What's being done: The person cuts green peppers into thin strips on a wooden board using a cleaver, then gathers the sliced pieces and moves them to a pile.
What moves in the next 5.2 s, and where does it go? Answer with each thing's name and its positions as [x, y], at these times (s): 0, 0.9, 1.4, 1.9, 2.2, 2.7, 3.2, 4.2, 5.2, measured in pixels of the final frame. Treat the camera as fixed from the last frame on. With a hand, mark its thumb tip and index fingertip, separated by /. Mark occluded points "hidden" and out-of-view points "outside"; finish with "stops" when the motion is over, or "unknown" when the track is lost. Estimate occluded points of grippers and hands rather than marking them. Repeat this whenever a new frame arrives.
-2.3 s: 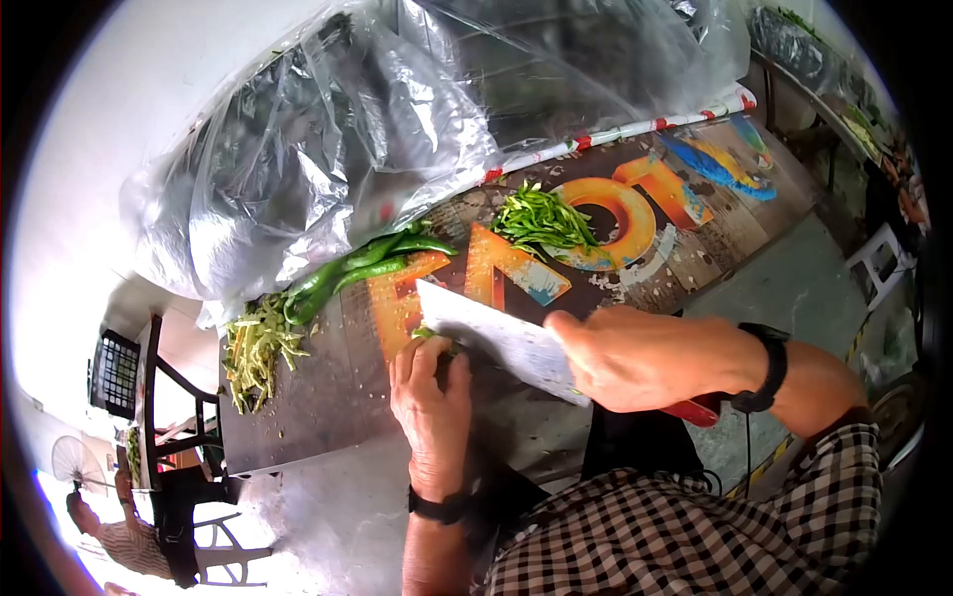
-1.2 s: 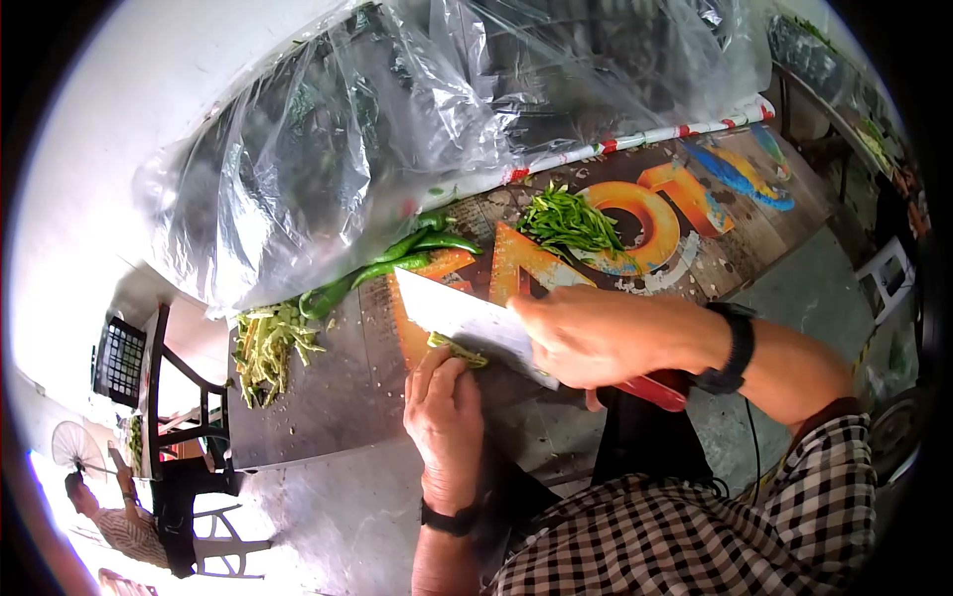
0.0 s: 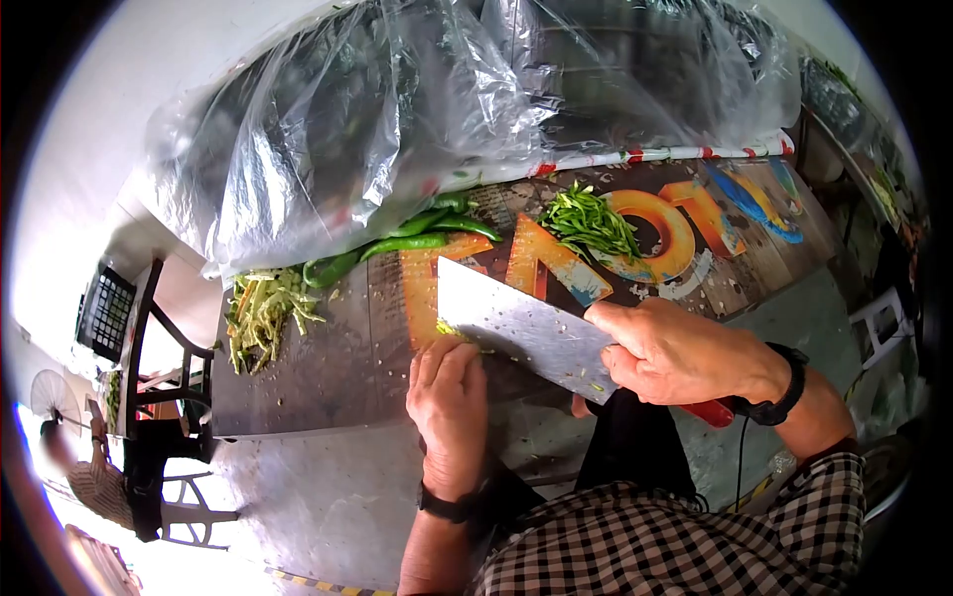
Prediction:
cleaver with red handle: [533, 334] [548, 334] [534, 320] [539, 322] [539, 321] [533, 321] [527, 325] [514, 324] [521, 316]
left hand: [470, 358]/[469, 347] [472, 355]/[476, 346] [472, 356]/[473, 346] [471, 356]/[473, 351] [472, 356]/[474, 349] [468, 358]/[470, 353] [468, 359]/[467, 353] [429, 340]/[433, 330] [433, 368]/[432, 343]
right hand: [615, 356]/[621, 344] [615, 377]/[629, 357] [602, 328]/[603, 336] [600, 322]/[606, 330] [595, 319]/[600, 327] [588, 324]/[585, 332] [579, 328]/[576, 335] [569, 331]/[567, 331] [585, 331]/[593, 337]

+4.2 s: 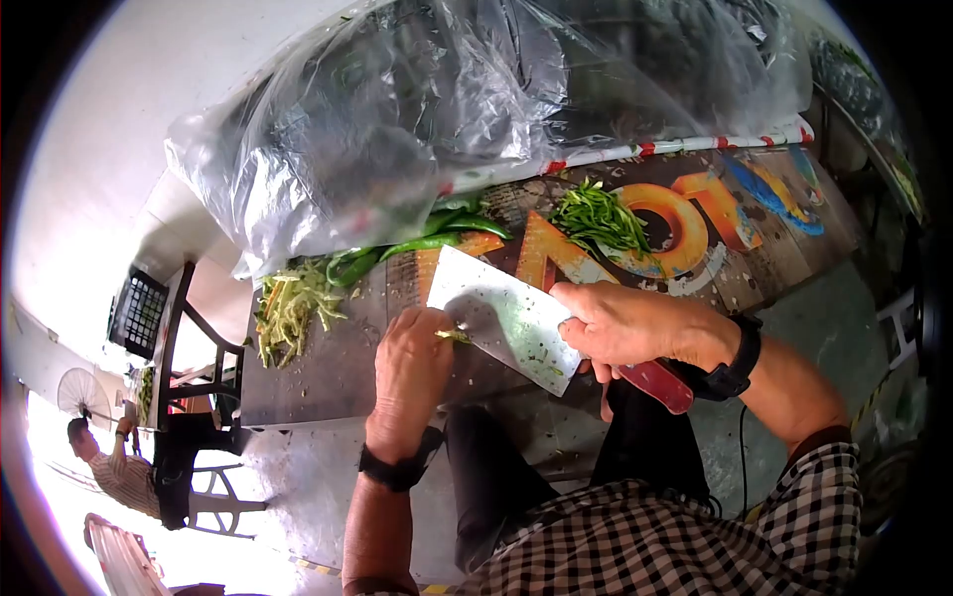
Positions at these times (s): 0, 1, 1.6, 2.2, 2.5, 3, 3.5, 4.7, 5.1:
cleaver with red handle: [515, 320] [521, 312] [537, 304] [541, 313] [573, 329] [611, 291] [564, 329] [488, 314] [474, 343]
green pepper piece: [453, 335] [459, 329] [460, 333] [374, 337] [369, 329] [369, 329] [369, 329] [374, 317] [328, 337]
green pepper piece: hidden hidden hidden hidden [492, 297] [492, 297] [489, 328] [395, 304] hidden
left hand: [440, 335]/[443, 325] [442, 362]/[442, 338] [435, 344]/[440, 327] [354, 356]/[357, 348] [351, 354]/[349, 331] [493, 334]/[495, 318] [474, 346]/[465, 313] [374, 344]/[360, 324] [331, 362]/[320, 341]
right hand: [567, 327]/[568, 327] [584, 327]/[592, 333] [612, 329]/[618, 333] [616, 338]/[619, 344] [646, 357]/[638, 359] [672, 328]/[673, 333] [629, 344]/[622, 345] [540, 332]/[529, 336] [515, 380]/[499, 355]

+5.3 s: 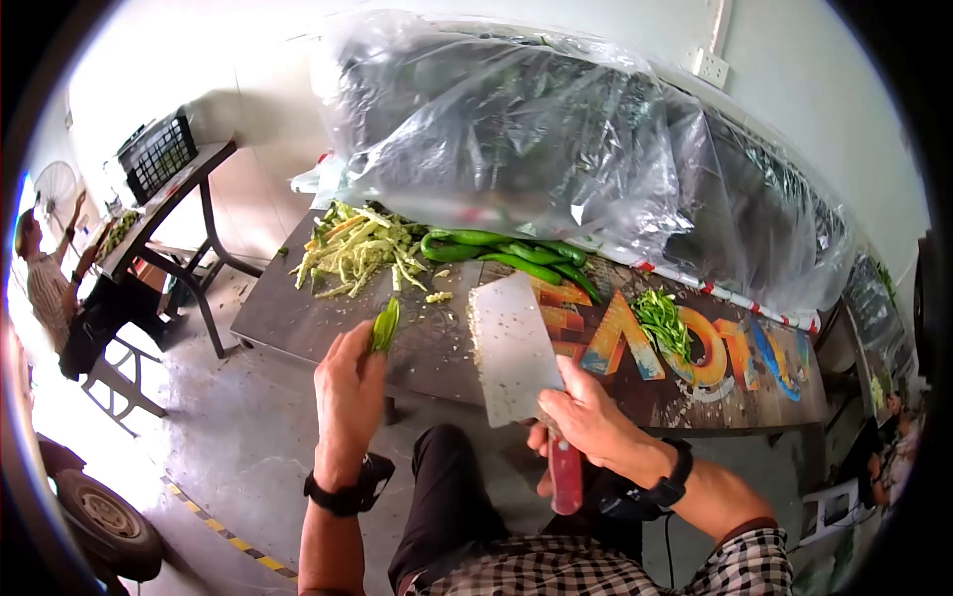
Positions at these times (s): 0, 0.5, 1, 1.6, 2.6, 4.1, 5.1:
cleaver with red handle: [517, 355] [395, 292] [404, 271] [435, 290] [390, 272] [638, 345] [634, 349]
green pepper piece: [384, 326] [371, 371] [399, 306] [341, 260] [270, 331] [507, 344] [577, 374]
left hand: [374, 354]/[372, 326] [368, 398]/[358, 375] [379, 330]/[383, 304] [334, 278]/[335, 259] [267, 352]/[264, 340] [487, 351]/[496, 336] [562, 385]/[574, 370]
right hand: [543, 393]/[528, 367] [419, 320]/[413, 294] [441, 304]/[421, 291] [483, 322]/[455, 308] [450, 291]/[420, 272] [683, 377]/[670, 349] [678, 380]/[667, 357]

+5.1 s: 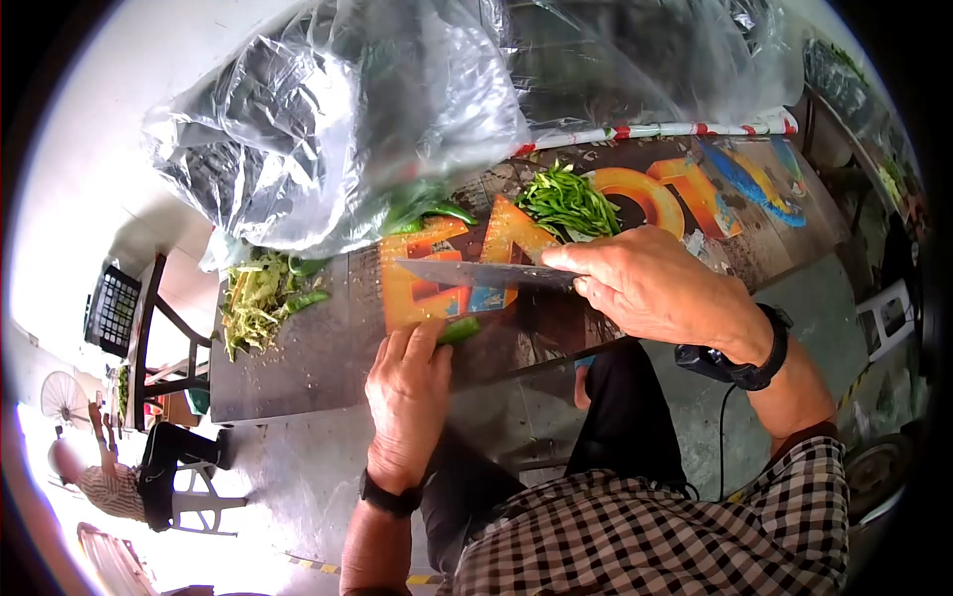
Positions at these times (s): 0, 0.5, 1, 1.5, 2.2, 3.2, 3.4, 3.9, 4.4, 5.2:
cleaver with red handle: [499, 276] [500, 276] [475, 289] [474, 294] [478, 261] [445, 302] [447, 302] [448, 302] [495, 269] [470, 302]
green pepper piece: [457, 329] [492, 314] [490, 313] [490, 316] [492, 315] hidden hidden hidden [494, 316] hidden
left hand: [443, 350]/[444, 330] [484, 345]/[491, 319] [492, 362]/[492, 324] [491, 361]/[491, 326] [494, 361]/[494, 327] [491, 359]/[491, 327] [494, 359]/[497, 329] [494, 352]/[497, 323] stops
right hand: [583, 287]/[555, 263] [586, 288]/[580, 279] [567, 296]/[572, 289] [564, 304]/[575, 295] [555, 286]/[562, 277] [533, 327]/[534, 311] [547, 322]/[545, 307] [543, 327]/[546, 313] [574, 292]/[574, 277] [563, 324]/[570, 313]

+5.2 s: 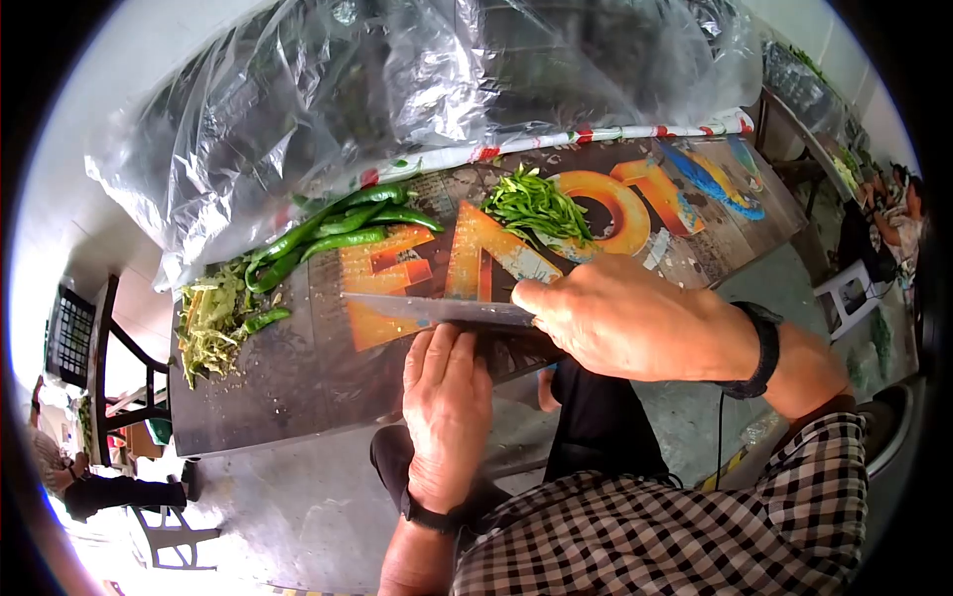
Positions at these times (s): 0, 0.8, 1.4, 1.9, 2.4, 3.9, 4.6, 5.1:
cleaver with red handle: [450, 311] [421, 300] [433, 282] [471, 302] [405, 294] [445, 299] [456, 303] [390, 309]
right hand: [549, 327]/[555, 316] [512, 320]/[508, 304] [515, 294]/[522, 289] [566, 319]/[567, 309] [500, 326]/[505, 308] [542, 312]/[544, 303] [548, 326]/[556, 308] [502, 336]/[499, 318]

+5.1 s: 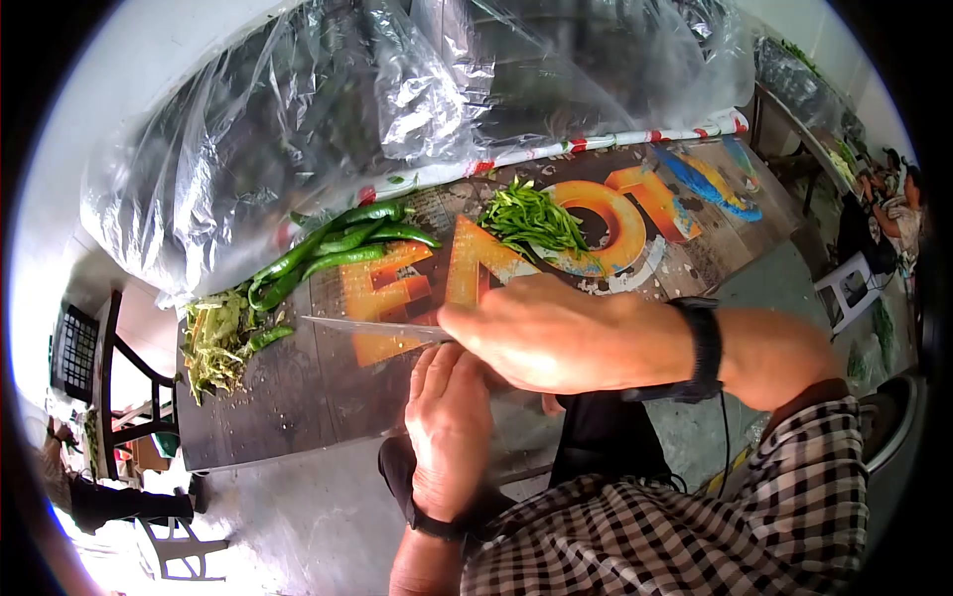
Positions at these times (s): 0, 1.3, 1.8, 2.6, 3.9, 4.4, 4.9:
cleaver with red handle: [390, 329] [450, 329] stops
green pepper piece: hidden [436, 347] hidden hidden [458, 346] stops
left hand: [471, 374]/[472, 349] [446, 382]/[444, 356] [436, 374]/[440, 358] [440, 376]/[444, 355] stops
right hand: [499, 352]/[496, 335] [542, 336]/[549, 329] [541, 336]/[550, 329] [542, 337]/[551, 331] [535, 337]/[545, 331] [527, 340]/[532, 321] [541, 346]/[547, 333]

